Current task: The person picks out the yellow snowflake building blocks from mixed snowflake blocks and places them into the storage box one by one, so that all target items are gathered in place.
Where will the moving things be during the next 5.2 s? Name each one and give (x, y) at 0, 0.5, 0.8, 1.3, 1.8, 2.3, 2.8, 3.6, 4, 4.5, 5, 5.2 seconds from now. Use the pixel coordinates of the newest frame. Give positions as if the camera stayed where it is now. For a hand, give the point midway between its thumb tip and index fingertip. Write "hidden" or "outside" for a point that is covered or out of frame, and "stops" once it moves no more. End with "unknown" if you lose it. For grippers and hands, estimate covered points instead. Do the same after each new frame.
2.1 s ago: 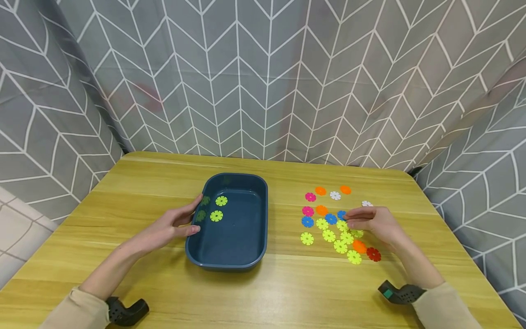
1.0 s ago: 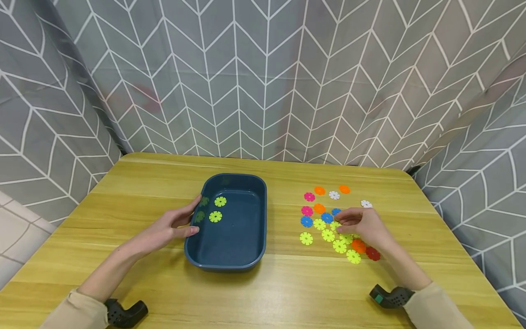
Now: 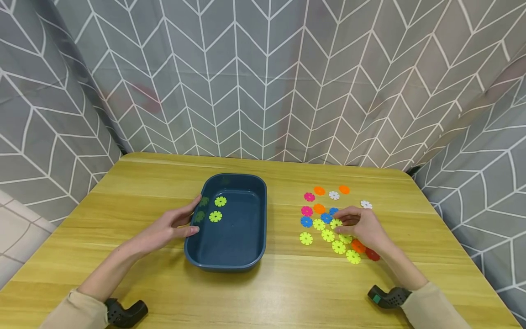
yellow snowflake block: (336, 225) (337, 224) (336, 223) (335, 223) (328, 220) (320, 220) (307, 215) (286, 211) (276, 208) (261, 207) (246, 208) (239, 209)
right hand: (334, 224) (335, 224) (334, 223) (333, 222) (327, 220) (319, 220) (307, 216) (286, 213) (276, 208) (260, 209) (244, 209) (236, 211)

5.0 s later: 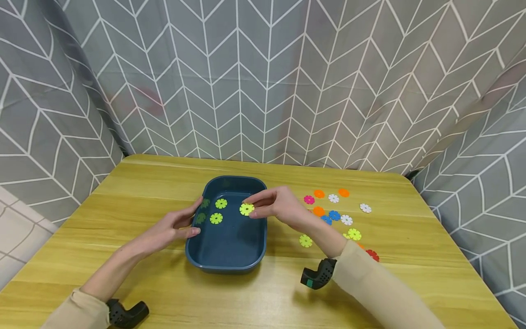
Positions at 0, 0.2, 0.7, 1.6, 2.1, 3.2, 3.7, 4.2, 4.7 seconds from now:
yellow snowflake block: (247, 209) (240, 210) (222, 212) (216, 201) (207, 200) (211, 229) stops
right hand: (245, 210) (237, 212) (220, 211) (213, 203) (206, 201) (208, 229) (209, 229) (210, 226) (211, 224)

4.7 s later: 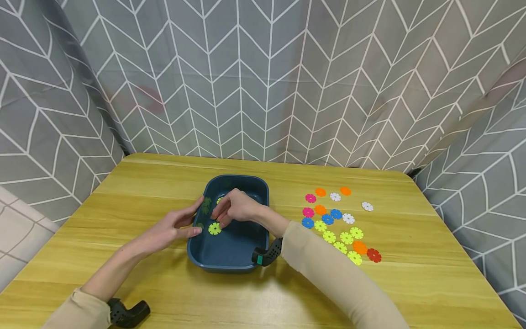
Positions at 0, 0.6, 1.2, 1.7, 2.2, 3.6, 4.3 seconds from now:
right hand: (212, 224) (212, 229) (211, 222) (221, 213) (247, 209) (347, 218) (357, 227)

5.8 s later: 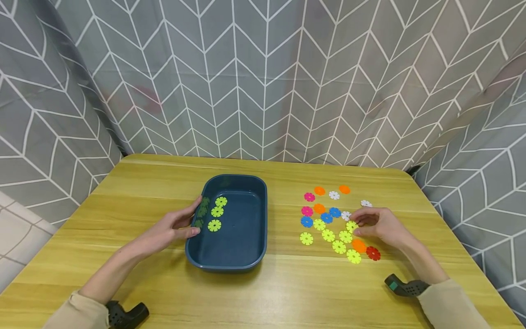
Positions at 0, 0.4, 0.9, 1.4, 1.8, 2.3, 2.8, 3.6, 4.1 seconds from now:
yellow snowflake block: (352, 226) (352, 225) (350, 224) (346, 223) (338, 220) (326, 220) (317, 217) (287, 209) (266, 211)
right hand: (352, 228) (352, 227) (352, 225) (348, 219) (341, 220) (329, 222) (319, 219) (289, 210) (268, 212)

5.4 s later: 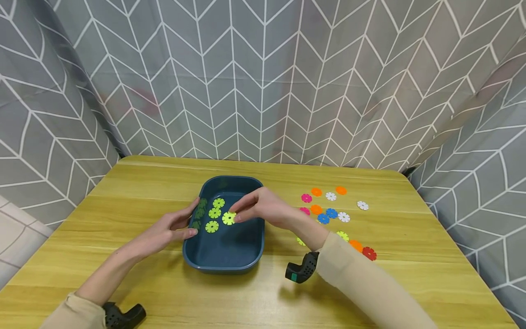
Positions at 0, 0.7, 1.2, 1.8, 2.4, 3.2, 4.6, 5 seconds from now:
yellow snowflake block: (229, 218) (212, 221) (210, 211) (207, 219) (208, 223) (208, 230) (209, 240) (208, 241)
right hand: (229, 217) (212, 219) (210, 209) (208, 215) (207, 219) (208, 225) (209, 233) (207, 230)

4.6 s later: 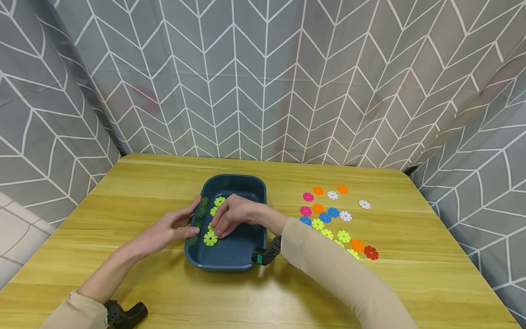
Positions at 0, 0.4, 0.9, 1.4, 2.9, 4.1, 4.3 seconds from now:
right hand: (210, 232) (209, 229) (208, 236) (208, 229) (301, 213) (345, 227) (345, 231)

